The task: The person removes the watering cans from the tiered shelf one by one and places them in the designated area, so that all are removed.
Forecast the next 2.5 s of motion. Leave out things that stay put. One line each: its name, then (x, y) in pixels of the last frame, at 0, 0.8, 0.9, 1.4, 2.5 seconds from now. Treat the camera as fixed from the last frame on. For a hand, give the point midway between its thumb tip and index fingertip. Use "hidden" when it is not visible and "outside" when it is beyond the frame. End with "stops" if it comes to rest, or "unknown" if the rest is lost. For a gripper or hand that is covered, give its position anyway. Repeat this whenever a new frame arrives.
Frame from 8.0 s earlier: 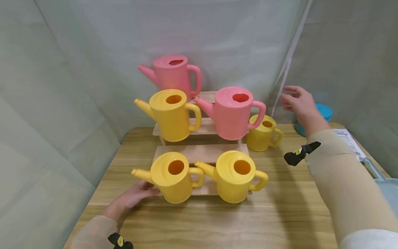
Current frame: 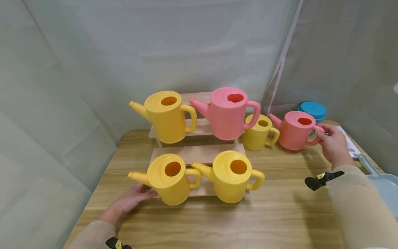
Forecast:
right hand: (309, 126) (304, 129) (306, 128) (309, 117) (252, 103)

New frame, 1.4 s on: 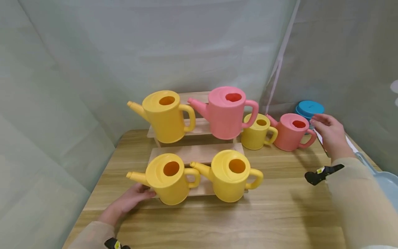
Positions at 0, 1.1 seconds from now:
right hand: (307, 116) (250, 102)

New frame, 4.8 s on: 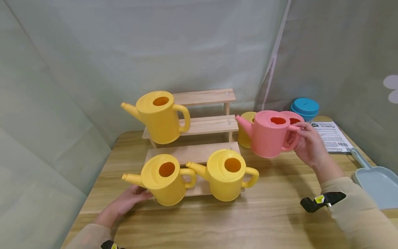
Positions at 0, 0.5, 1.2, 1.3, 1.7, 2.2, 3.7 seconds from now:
pink watering can: (269, 134) (262, 142) (257, 148) (257, 149) (256, 150) (250, 152) (250, 152)
right hand: (289, 127) (279, 138) (273, 150) (273, 150) (274, 149) (278, 136) (184, 110)

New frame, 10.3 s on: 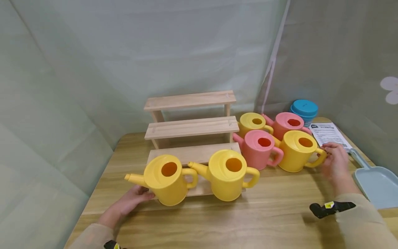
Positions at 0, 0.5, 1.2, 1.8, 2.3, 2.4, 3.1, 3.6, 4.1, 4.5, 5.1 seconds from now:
yellow watering can: (227, 175) (227, 175) (227, 175) (227, 175) (227, 175) (227, 175) (238, 175) (248, 173) (266, 172) (269, 176) (268, 175)
right hand: (321, 146) (309, 124) (254, 149) (245, 167) (242, 174) (242, 174) (250, 171) (261, 167) (278, 166) (281, 169) (281, 170)

